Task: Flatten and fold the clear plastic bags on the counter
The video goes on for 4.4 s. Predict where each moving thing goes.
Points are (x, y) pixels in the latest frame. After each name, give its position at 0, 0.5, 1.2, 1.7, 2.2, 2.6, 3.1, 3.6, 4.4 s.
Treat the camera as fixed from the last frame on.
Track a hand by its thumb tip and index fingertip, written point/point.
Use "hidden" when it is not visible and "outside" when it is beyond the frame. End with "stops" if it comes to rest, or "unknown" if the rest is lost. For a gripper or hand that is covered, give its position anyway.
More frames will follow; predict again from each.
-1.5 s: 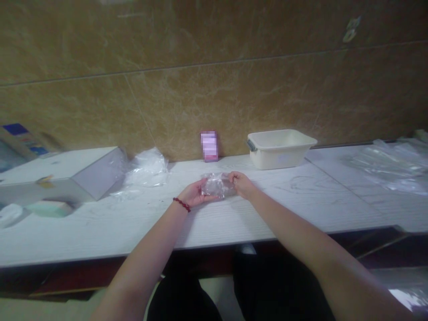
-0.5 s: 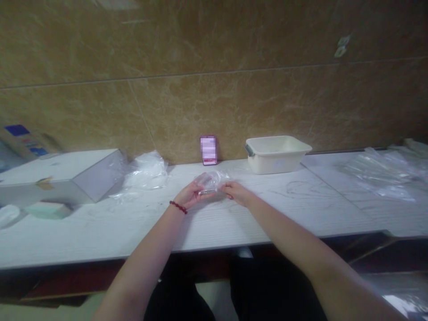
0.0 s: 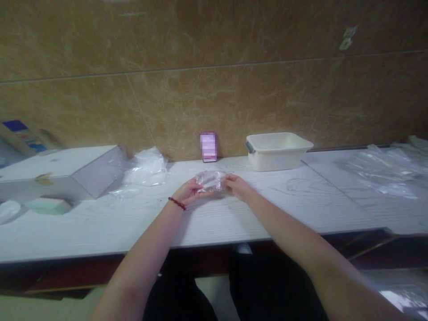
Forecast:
clear plastic bag: (211, 182) (213, 180) (212, 184) (215, 189) (213, 194) (211, 193) (215, 195) (219, 194) (210, 191)
left hand: (204, 188)/(208, 173) (206, 189)/(202, 167) (204, 181)/(204, 180) (206, 196)/(211, 185) (204, 200)/(213, 188) (201, 187)/(205, 181) (216, 196)/(214, 187) (209, 198)/(209, 189) (205, 184)/(205, 183)
right hand: (222, 181)/(223, 182) (223, 181)/(229, 168) (223, 183)/(223, 182) (227, 180)/(224, 184) (214, 191)/(212, 185) (213, 196)/(213, 185) (216, 196)/(214, 185) (228, 199)/(228, 185) (213, 187)/(213, 184)

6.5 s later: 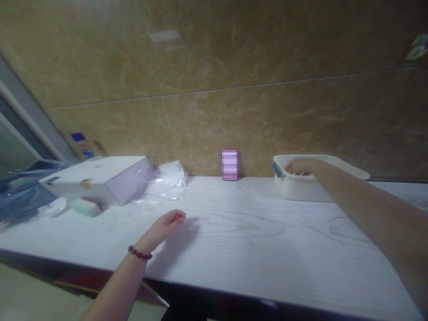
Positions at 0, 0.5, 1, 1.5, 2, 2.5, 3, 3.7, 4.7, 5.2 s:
clear plastic bag: hidden hidden hidden hidden (159, 188) (155, 186) (161, 186) (168, 199) (221, 236) (221, 257)
left hand: (184, 219)/(185, 217) (156, 191)/(157, 190) (167, 189)/(163, 182) (164, 185)/(164, 187) (158, 188)/(159, 185) (153, 182)/(152, 183) (160, 175)/(159, 176) (174, 170)/(169, 176) (206, 215)/(211, 196) (220, 216)/(228, 191)
right hand: (285, 166)/(288, 169) (267, 206)/(269, 207) (252, 223)/(253, 223) (254, 223)/(254, 224) (253, 227)/(253, 227) (254, 225)/(254, 226) (258, 223)/(257, 223) (256, 218)/(255, 217) (241, 216)/(244, 214) (232, 218)/(229, 203)

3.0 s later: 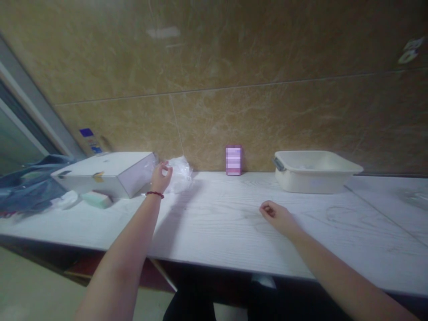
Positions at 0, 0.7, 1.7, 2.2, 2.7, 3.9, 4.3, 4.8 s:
clear plastic bag: (171, 178) (183, 187) (234, 215) (237, 231) (243, 228) (240, 187) (234, 164) (243, 196)
left hand: (170, 168)/(169, 169) (188, 161)/(183, 166) (221, 197)/(224, 183) (236, 196)/(241, 177) (219, 188)/(219, 184) (222, 191)/(218, 192) (214, 175)/(212, 173) (229, 209)/(229, 195)
right hand: (263, 211)/(262, 211) (262, 206)/(260, 205) (252, 198)/(254, 197) (246, 198)/(241, 188) (259, 180)/(262, 181) (258, 157)/(260, 159) (260, 171)/(257, 168) (263, 210)/(256, 206)

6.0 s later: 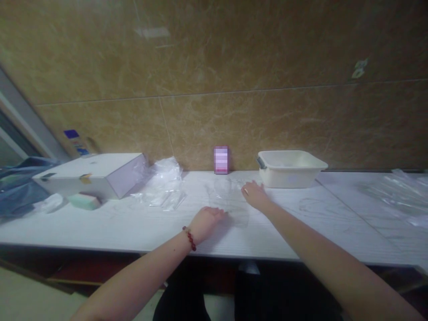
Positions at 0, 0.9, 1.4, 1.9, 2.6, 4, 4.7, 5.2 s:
left hand: (217, 220)/(227, 216) (219, 197)/(225, 194) (223, 192)/(218, 185) (239, 210)/(238, 198) (242, 212)/(242, 203) (233, 198)/(233, 199) (230, 202)/(230, 198) (240, 209)/(243, 203)
right hand: (242, 191)/(241, 192) (223, 190)/(226, 181) (238, 179)/(237, 175) (252, 195)/(254, 195) (251, 193)/(250, 188) (246, 197)/(243, 196) (245, 209)/(241, 199) (245, 209)/(241, 199)

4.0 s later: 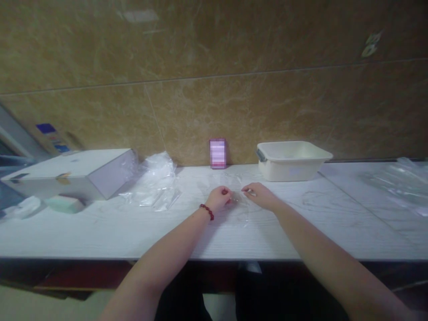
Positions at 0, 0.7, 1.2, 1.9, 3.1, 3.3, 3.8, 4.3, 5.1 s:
left hand: (231, 194)/(231, 195) (228, 199)/(228, 194) (239, 207)/(242, 199) (227, 206)/(231, 205) (199, 183)/(200, 183) (202, 181)/(203, 181) (199, 187)/(200, 187) (205, 192)/(206, 192) (205, 195)/(205, 194)
right hand: (245, 193)/(242, 192) (245, 205)/(240, 195) (245, 205)/(240, 195) (246, 206)/(241, 195) (213, 179)/(212, 177) (207, 182)/(203, 174) (210, 184)/(205, 181) (218, 189)/(215, 191) (222, 188)/(219, 189)

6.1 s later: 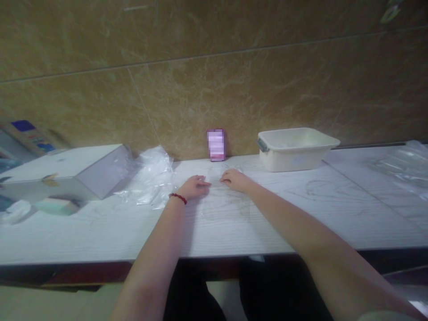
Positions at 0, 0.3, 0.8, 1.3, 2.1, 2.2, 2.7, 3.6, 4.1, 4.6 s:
clear plastic bag: (225, 193) (225, 194) (225, 194) (225, 194) (226, 194) (226, 194) (225, 194) (224, 196) (224, 199) (238, 213)
left hand: (208, 190)/(209, 185) (207, 183)/(208, 182) (212, 183)/(213, 180) (211, 183)/(211, 179) (211, 187)/(211, 181) (211, 188)/(211, 181) (211, 188)/(210, 181) (207, 185)/(207, 178) (208, 225)/(216, 192) (222, 222)/(231, 216)
right hand: (225, 181)/(220, 182) (225, 181)/(220, 182) (228, 180)/(221, 182) (222, 181)/(220, 181) (223, 180)/(222, 180) (224, 180)/(224, 180) (224, 178)/(223, 176) (240, 221)/(240, 221) (249, 218)/(244, 217) (270, 259)/(253, 238)

